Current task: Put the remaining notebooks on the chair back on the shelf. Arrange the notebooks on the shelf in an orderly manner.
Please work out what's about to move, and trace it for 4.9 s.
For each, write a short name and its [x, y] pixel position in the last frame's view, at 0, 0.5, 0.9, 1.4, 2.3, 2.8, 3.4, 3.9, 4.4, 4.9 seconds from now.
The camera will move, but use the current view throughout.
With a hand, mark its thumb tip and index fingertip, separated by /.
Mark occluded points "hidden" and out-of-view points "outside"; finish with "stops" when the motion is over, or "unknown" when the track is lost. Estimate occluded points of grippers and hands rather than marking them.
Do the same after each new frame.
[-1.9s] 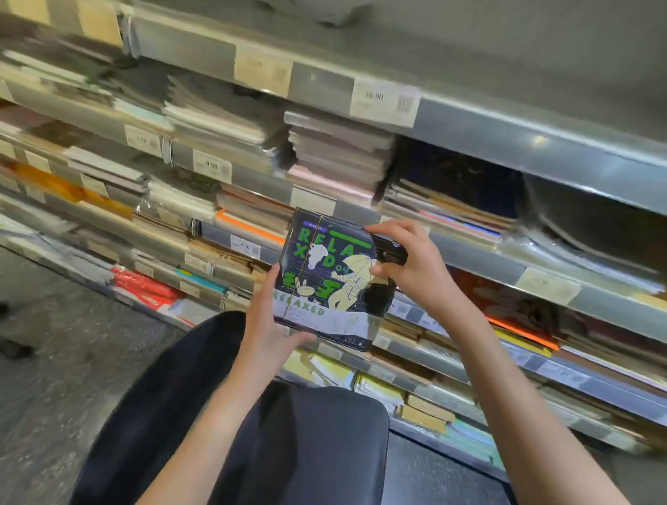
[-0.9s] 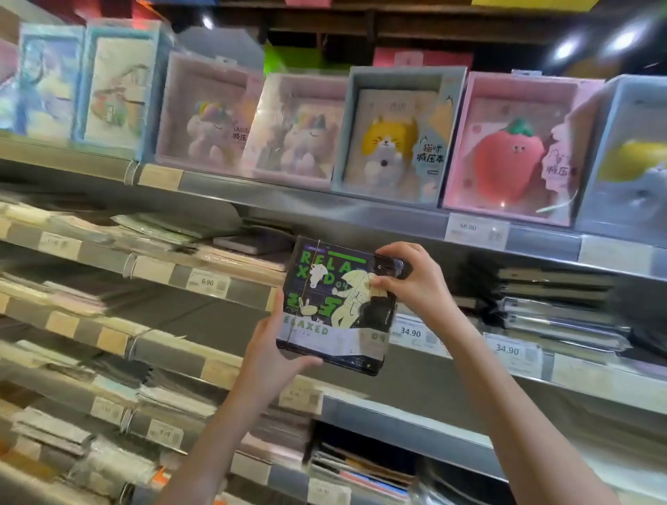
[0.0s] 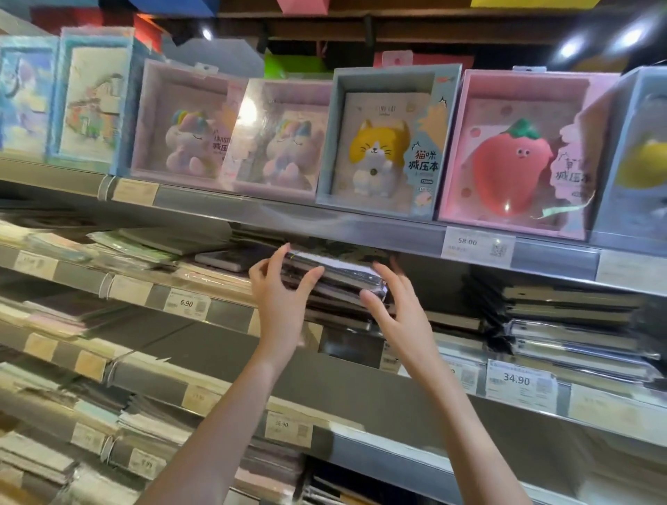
black RELAXED cartoon notebook: [333, 267] [357, 255] stops
tall stack of wrapped tan-and-black notebooks: [573, 333] [573, 333] [573, 333] [573, 333] [556, 327] [575, 326] [572, 326] [580, 326] [588, 332] [582, 334]
left hand: [320, 267]/[293, 243] [345, 300]/[339, 269] [487, 320]/[468, 300] [528, 342]/[488, 304] [520, 349]/[488, 318] [544, 345]/[502, 303] [556, 347]/[496, 309] [564, 348]/[500, 315] [558, 342]/[505, 308] [552, 343]/[519, 322]
right hand: [364, 287]/[373, 258] [403, 311]/[409, 286] [580, 357]/[563, 339] [612, 363]/[639, 330] [605, 366]/[619, 345] [633, 370]/[633, 329] [605, 360]/[606, 323] [624, 367]/[620, 325] [623, 367]/[626, 323] [615, 378]/[618, 366]

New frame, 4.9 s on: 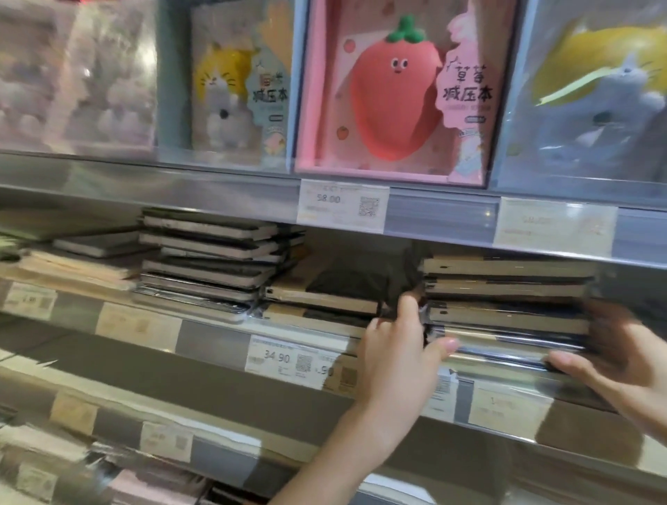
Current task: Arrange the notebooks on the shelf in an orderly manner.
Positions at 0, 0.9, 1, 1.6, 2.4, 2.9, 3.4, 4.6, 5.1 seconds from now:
tall stack of wrapped tan-and-black notebooks: [508, 312] [484, 306] [487, 307] [494, 309] [501, 310] [504, 310] [507, 314] [524, 316] [524, 316]
short stack of wrapped tan-and-black notebooks: [323, 305] [323, 305] [323, 305] [323, 305] [323, 305] [323, 305] [323, 305] [339, 310] [335, 308]
left hand: [456, 328]/[422, 301] [469, 317]/[435, 292] [463, 316]/[437, 305] [476, 314]/[447, 261] [453, 268]/[458, 247] [446, 269]/[459, 263] [445, 269]/[448, 241] [320, 295]/[334, 271] [312, 299]/[330, 278]
right hand: [554, 362]/[564, 345] [539, 337]/[550, 285] [540, 334]/[558, 280] [563, 274]/[567, 261] [581, 265]/[588, 232] [582, 277]/[579, 260] [558, 325]/[590, 249] [406, 346]/[413, 294] [333, 312]/[348, 269]

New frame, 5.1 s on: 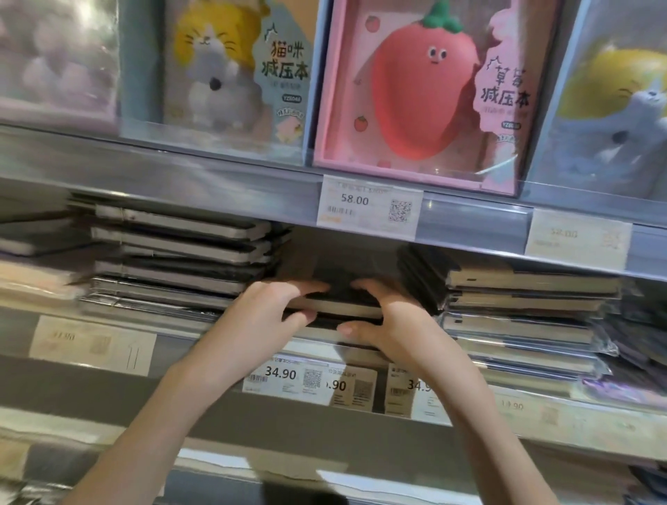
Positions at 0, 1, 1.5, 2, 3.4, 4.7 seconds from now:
short stack of wrapped tan-and-black notebooks: [336, 314] [346, 320] [348, 326] [343, 328] [365, 331] [365, 331]
stack of black notebooks with white edges: [172, 276] [172, 276] [172, 276] [172, 276] [205, 274] [250, 283]
left hand: [312, 306]/[329, 282] [340, 313]/[334, 292] [344, 324]/[345, 283] [330, 330]/[341, 302] [130, 314]/[131, 297] [129, 292]/[134, 243]
right hand: [336, 320]/[346, 271] [353, 326]/[361, 274] [401, 314]/[375, 287] [355, 358]/[358, 318] [226, 322]/[242, 308] [227, 284]/[226, 246]

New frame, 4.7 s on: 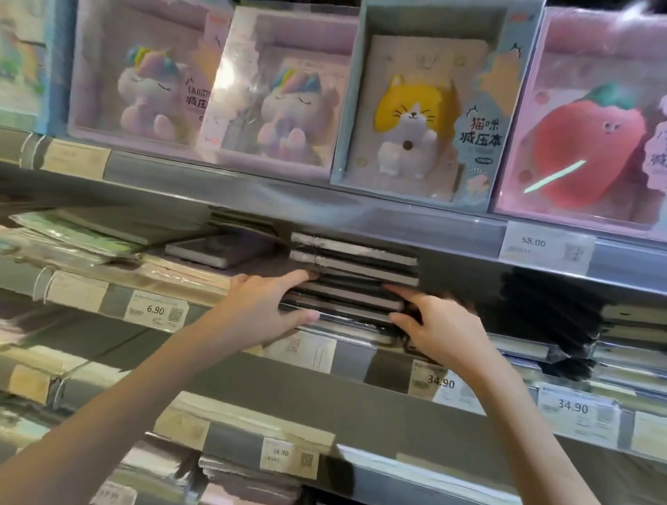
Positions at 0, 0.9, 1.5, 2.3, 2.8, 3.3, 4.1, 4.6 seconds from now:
left hand: [319, 303]/[311, 263] [308, 295]/[317, 270] [308, 260]/[288, 244] [302, 259]/[288, 253] [303, 274]/[306, 224] [296, 274]/[297, 225] [298, 290]/[299, 227] [300, 294]/[295, 227]
right hand: [390, 301]/[382, 269] [376, 314]/[380, 288] [395, 282]/[423, 260] [391, 271]/[402, 270] [395, 287]/[404, 236] [382, 301]/[399, 243] [385, 303]/[398, 237] [387, 318]/[400, 240]

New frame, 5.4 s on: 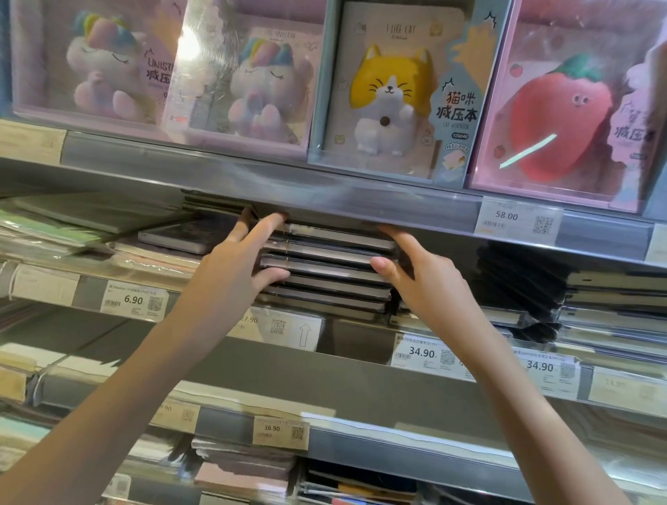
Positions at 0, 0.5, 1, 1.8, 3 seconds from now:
black RELAXED cartoon notebook: [333, 235] [329, 233] [324, 235] [323, 235] [321, 230]
left hand: [291, 265]/[282, 207] [284, 232]/[274, 206] [284, 232]/[276, 215] [293, 281]/[271, 208] [320, 266]/[311, 221]
right hand: [373, 253]/[381, 219] [371, 258]/[384, 214] [367, 267]/[376, 232] [355, 285]/[367, 222] [351, 276]/[377, 233]

